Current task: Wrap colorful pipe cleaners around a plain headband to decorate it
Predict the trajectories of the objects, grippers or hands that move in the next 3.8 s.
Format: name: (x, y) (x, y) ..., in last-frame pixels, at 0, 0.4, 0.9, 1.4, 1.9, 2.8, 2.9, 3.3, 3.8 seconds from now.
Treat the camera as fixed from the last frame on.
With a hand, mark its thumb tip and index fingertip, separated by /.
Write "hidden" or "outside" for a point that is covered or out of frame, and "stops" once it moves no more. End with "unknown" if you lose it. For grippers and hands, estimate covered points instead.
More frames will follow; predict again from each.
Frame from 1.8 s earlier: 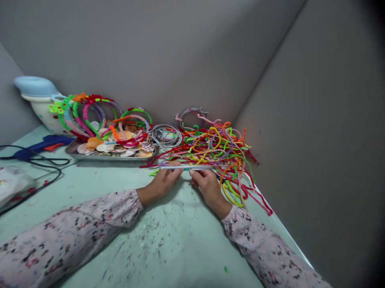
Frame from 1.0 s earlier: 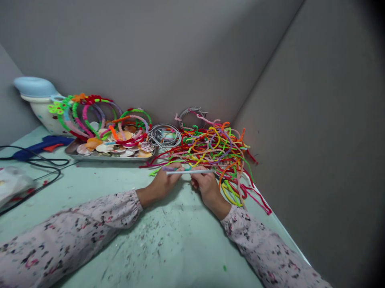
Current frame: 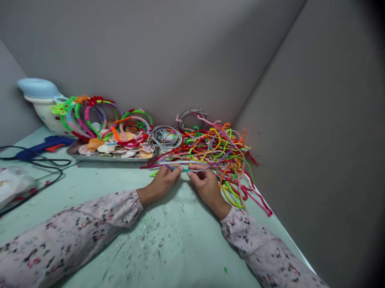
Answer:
thin headband with purple and teal wrapping: (185, 168) (187, 169) (188, 177) (189, 178) (191, 179) (190, 180) (185, 174) (184, 168) (184, 168)
right hand: (190, 172)/(189, 168) (191, 172)/(188, 169) (190, 173)/(189, 172) (194, 169)/(189, 173) (195, 168)/(193, 178) (194, 170)/(192, 178) (192, 173)/(189, 176) (190, 174)/(190, 170) (191, 173)/(190, 169)

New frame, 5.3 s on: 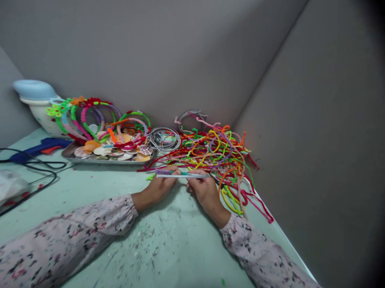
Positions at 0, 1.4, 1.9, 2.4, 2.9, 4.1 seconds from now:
left hand: (180, 171)/(177, 183) (183, 176)/(176, 185) (178, 176)/(176, 187) (178, 176)/(175, 188) (180, 178)/(176, 188) (179, 175)/(181, 172)
right hand: (188, 176)/(189, 175) (189, 175)/(188, 183) (187, 181)/(185, 182) (187, 180)/(184, 183) (188, 180)/(185, 184) (193, 174)/(192, 175)

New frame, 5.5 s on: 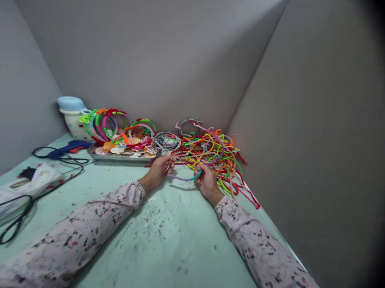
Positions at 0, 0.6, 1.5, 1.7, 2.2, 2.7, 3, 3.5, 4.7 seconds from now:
thin headband with purple and teal wrapping: (184, 169) (182, 169) (182, 172) (183, 172) (182, 178) (182, 176) (180, 178) (178, 179) (194, 163)
left hand: (172, 154)/(176, 161) (170, 154)/(173, 161) (172, 157)/(172, 163) (172, 156)/(173, 162) (178, 160)/(175, 166) (174, 156)/(175, 164) (172, 154)/(174, 160) (171, 154)/(175, 158) (184, 167)/(181, 174)
right hand: (200, 164)/(199, 169) (197, 165)/(193, 164) (199, 164)/(197, 163) (198, 165)/(197, 164) (195, 165)/(194, 164) (196, 165)/(195, 164) (194, 167)/(193, 166) (194, 168)/(191, 167) (207, 164)/(207, 164)

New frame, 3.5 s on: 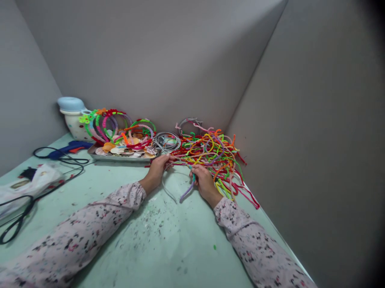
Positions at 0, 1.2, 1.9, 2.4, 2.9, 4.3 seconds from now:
thin headband with purple and teal wrapping: (178, 179) (193, 163) (193, 162) (196, 161) (187, 169) (178, 188)
left hand: (171, 154)/(174, 159) (184, 168)/(181, 175) (181, 164)/(178, 172) (179, 162)/(178, 166) (177, 160)/(178, 164) (173, 155)/(178, 159)
right hand: (193, 169)/(191, 167) (207, 164)/(207, 165) (207, 164)/(207, 164) (208, 164)/(208, 165) (201, 165)/(200, 163) (190, 175)/(188, 173)

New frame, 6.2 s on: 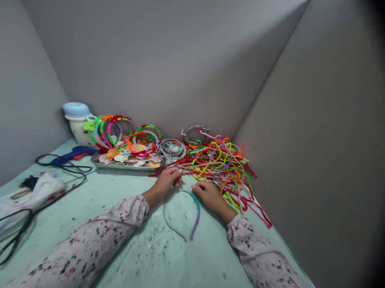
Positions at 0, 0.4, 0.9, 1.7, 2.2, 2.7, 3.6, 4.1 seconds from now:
crinkled light pink pipe cleaner: (210, 137) (210, 137) (210, 137) (210, 137) (205, 133) (235, 116) (201, 164) (201, 162)
right hand: (194, 185)/(196, 193) (194, 184)/(196, 192) (195, 184)/(195, 191) (195, 185)/(195, 190) (204, 135)/(205, 133) (247, 101)/(243, 104) (219, 151)/(218, 154) (225, 152)/(224, 153)

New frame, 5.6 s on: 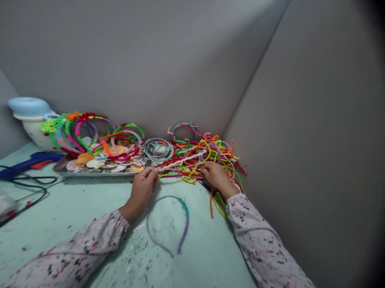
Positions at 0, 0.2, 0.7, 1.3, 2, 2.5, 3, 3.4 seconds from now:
crinkled light pink pipe cleaner: (182, 161) (180, 160) (180, 160) (184, 164) (197, 148) (209, 156) (210, 150) (209, 146)
long light pink pipe cleaner: hidden (230, 188) (228, 182) (228, 185) (233, 182) (235, 178) (237, 175) (234, 174)
left hand: (158, 170)/(158, 176) (158, 169)/(158, 176) (157, 168)/(157, 177) (161, 170)/(162, 173) (181, 150)/(182, 151) (194, 159)/(196, 161) (189, 154)/(190, 160) (186, 148)/(185, 155)
right hand: (203, 169)/(202, 172) (214, 158)/(213, 161) (221, 151)/(222, 154) (217, 153)/(218, 154) (219, 150)/(219, 155) (227, 146)/(226, 151) (235, 146)/(233, 153) (232, 148)/(230, 150)

